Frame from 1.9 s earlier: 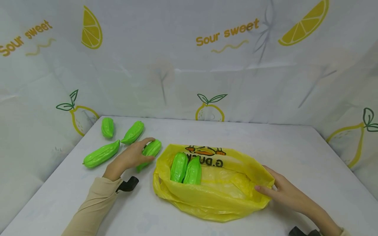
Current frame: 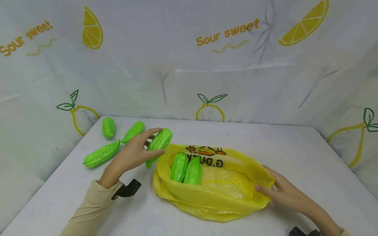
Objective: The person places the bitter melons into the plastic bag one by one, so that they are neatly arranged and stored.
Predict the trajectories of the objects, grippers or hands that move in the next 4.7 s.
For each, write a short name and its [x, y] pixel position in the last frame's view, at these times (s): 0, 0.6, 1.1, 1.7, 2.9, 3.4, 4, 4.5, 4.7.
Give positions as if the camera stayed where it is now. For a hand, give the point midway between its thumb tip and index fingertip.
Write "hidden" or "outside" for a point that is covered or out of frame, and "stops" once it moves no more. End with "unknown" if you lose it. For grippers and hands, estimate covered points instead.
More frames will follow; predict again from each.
green bitter melon: [158, 146] [165, 149] [177, 158] [185, 167] [206, 168] [209, 168] [209, 170] stops
left hand: [168, 141] [175, 143] [187, 153] [196, 162] [221, 164] [222, 164] [219, 167] [216, 172] [215, 175]

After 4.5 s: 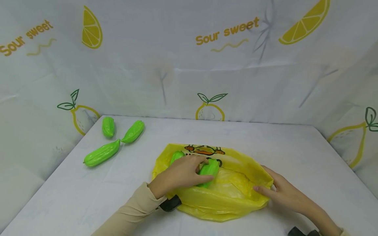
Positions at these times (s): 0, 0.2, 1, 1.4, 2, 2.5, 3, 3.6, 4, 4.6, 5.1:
left hand: [216, 172] [215, 175] [210, 165] [203, 156] [196, 149] [182, 140] [175, 136] [160, 138] [149, 141] [136, 145] [128, 144]

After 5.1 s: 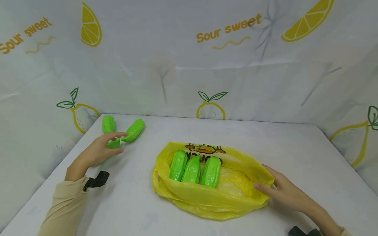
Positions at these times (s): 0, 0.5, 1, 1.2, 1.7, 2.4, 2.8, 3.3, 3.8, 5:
green bitter melon: [103, 151] [103, 151] [104, 151] [104, 152] [104, 152] [107, 147] [111, 143] [118, 142] [124, 142] [138, 145]
left hand: [128, 143] [121, 143] [118, 147] [117, 148] [116, 150] [117, 141] [121, 137] [128, 136] [134, 136] [148, 139]

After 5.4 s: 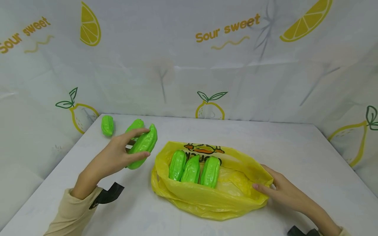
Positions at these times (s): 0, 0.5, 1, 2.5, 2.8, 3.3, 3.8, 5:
green bitter melon: [142, 147] [154, 155] [172, 160] [219, 168] [224, 171] [228, 173] [230, 171] [220, 178]
left hand: [153, 142] [165, 150] [183, 156] [234, 165] [241, 167] [244, 169] [245, 170] [231, 173]

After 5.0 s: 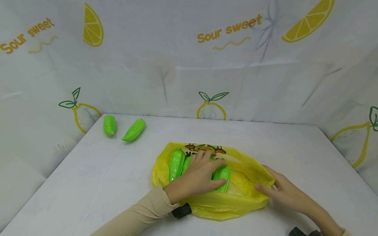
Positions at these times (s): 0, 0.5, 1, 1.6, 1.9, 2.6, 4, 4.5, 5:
left hand: [232, 173] [228, 168] [218, 160] [200, 145] [191, 140] [174, 133] [150, 127] [143, 126] [142, 126]

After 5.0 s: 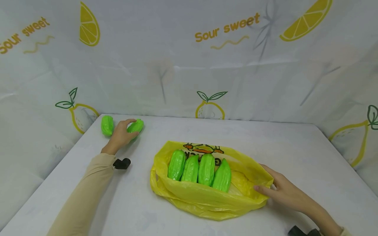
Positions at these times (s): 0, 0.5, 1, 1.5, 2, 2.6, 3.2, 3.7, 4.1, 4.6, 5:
green bitter melon: [134, 130] [136, 131] [138, 133] [141, 133] [146, 132] [151, 128] [159, 128] [167, 130] [176, 134] [188, 143] [194, 150]
left hand: [140, 127] [143, 128] [145, 129] [149, 129] [153, 127] [160, 125] [169, 125] [176, 127] [185, 132] [198, 143] [205, 151]

